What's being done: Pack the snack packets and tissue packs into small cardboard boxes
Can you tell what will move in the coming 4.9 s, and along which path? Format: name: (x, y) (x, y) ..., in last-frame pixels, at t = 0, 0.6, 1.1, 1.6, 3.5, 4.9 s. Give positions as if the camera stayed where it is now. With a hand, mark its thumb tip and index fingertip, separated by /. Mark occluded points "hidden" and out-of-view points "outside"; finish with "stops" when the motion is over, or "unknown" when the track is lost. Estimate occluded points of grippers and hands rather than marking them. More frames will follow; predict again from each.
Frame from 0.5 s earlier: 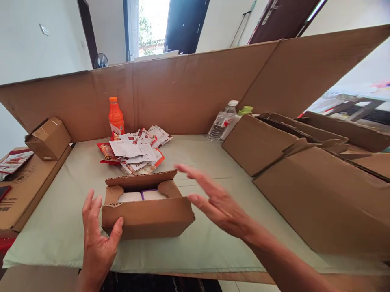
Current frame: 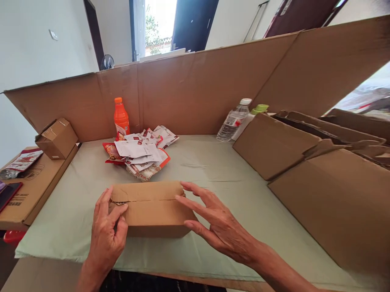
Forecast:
small cardboard box with tissue packs: (150, 208) (148, 210) (130, 214) (71, 205) (32, 165) (32, 165)
long cardboard box with notched flaps: (338, 207) (338, 207) hidden hidden hidden (165, 218)
left hand: (118, 213)/(128, 206) (129, 224)/(132, 201) (121, 263)/(119, 228) (66, 236)/(64, 217) (129, 234)/(134, 220) (121, 243)/(133, 239)
right hand: (185, 219)/(174, 198) (181, 224)/(168, 202) (168, 209)/(156, 193) (103, 185)/(96, 179) unknown

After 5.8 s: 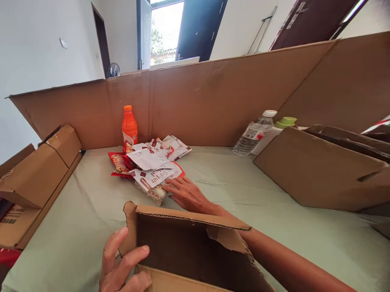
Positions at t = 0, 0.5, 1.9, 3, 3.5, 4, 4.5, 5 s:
long cardboard box with notched flaps: (189, 250) (195, 261) (205, 282) outside outside outside outside outside
red and white snack pouch: (160, 190) (175, 191) hidden (176, 245) outside (162, 253) outside outside
left hand: (143, 279)/(145, 287) (138, 278)/(144, 285) (134, 272)/(149, 283) (138, 285)/(156, 288) (135, 290)/(159, 284) (118, 275)/(148, 273) outside/(189, 267) outside
right hand: (173, 192)/(163, 190) (201, 183)/(185, 181) unknown

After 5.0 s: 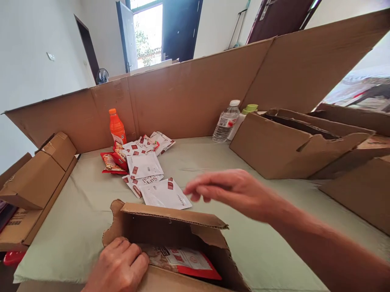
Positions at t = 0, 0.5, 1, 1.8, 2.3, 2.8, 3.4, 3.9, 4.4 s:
long cardboard box with notched flaps: (174, 250) (170, 244) (168, 243) (168, 243) (165, 247) (166, 244) (164, 231) (165, 230) (171, 247)
white Super Meal packet: (165, 195) (164, 198) (155, 191) (230, 187) (158, 222) (156, 231) (162, 233) stops
left hand: (133, 261)/(144, 269) (138, 261)/(146, 265) (132, 291)/(148, 263) (126, 269)/(144, 254) (126, 268)/(143, 250) (129, 276)/(147, 250) (137, 252)/(146, 242) (139, 259)/(145, 241) (126, 274)/(146, 243)
right hand: (192, 190)/(182, 196) (173, 200)/(164, 187) (168, 199)/(165, 191) (223, 205)/(233, 201) (189, 225)/(183, 236) (181, 236)/(172, 241) (157, 176)/(143, 165) (156, 162)/(149, 161) unknown

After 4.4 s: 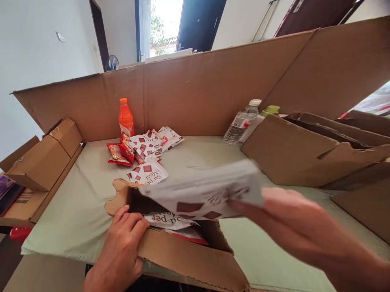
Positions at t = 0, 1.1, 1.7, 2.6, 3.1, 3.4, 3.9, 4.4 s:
long cardboard box with notched flaps: (175, 235) (168, 224) (169, 215) (175, 232) (168, 228) (172, 232) (173, 234) (173, 230)
white Super Meal packet: (148, 174) (148, 174) (141, 176) (208, 206) (213, 274) (183, 193) (158, 207) (154, 207)
left hand: (130, 256)/(151, 230) (140, 254)/(151, 229) (139, 235)/(149, 226) (133, 252)/(153, 226) (137, 250)/(152, 229) (134, 254)/(152, 227) stops

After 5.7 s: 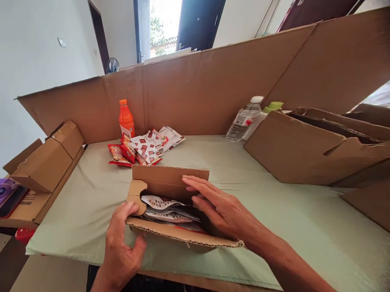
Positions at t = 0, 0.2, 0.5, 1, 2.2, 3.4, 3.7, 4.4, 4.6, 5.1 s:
long cardboard box with notched flaps: (175, 213) (176, 211) (178, 214) (177, 212) (173, 211) (171, 226) (172, 229) (164, 229) stops
white Super Meal packet: (161, 204) (161, 204) (161, 204) hidden hidden (148, 197) (148, 202) hidden hidden hidden
left hand: (137, 227)/(132, 203) (135, 220)/(133, 199) (135, 214)/(130, 192) (136, 208)/(128, 185) (148, 211)/(142, 187) (128, 229)/(134, 230) (128, 229)/(134, 232) (128, 227)/(133, 231) (126, 228)/(133, 231) (129, 226)/(136, 231)
right hand: (194, 196)/(178, 181) (198, 192)/(187, 178) (210, 191)/(189, 183) (209, 197)/(189, 195) (191, 219)/(180, 199) (150, 213)/(151, 220) (156, 216)/(160, 228) (143, 215)/(138, 223) (147, 213)/(149, 222) (149, 215)/(156, 228)

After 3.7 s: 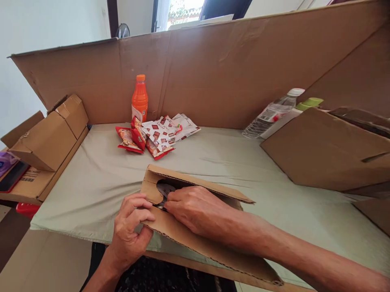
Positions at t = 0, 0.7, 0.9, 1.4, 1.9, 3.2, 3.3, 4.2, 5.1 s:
long cardboard box with notched flaps: (195, 221) (187, 220) (186, 219) (189, 219) (193, 219) (186, 212) (186, 208) (182, 201) (181, 200)
white Super Meal packet: (166, 190) hidden hidden hidden hidden (158, 191) (158, 189) (166, 186) (158, 186)
left hand: (145, 217)/(154, 221) (144, 215)/(153, 220) (141, 215)/(152, 220) (145, 213)/(156, 220) (147, 212)/(157, 217) (142, 218)/(155, 223) (145, 219)/(155, 224) (152, 217)/(157, 223) (149, 210)/(154, 218)
right hand: (173, 204)/(177, 217) (159, 203)/(152, 210) (163, 202)/(163, 210) (166, 203)/(173, 217) (160, 200)/(168, 212) (167, 203)/(161, 208) (166, 204)/(160, 210) (180, 204)/(155, 195) (169, 201)/(158, 204)

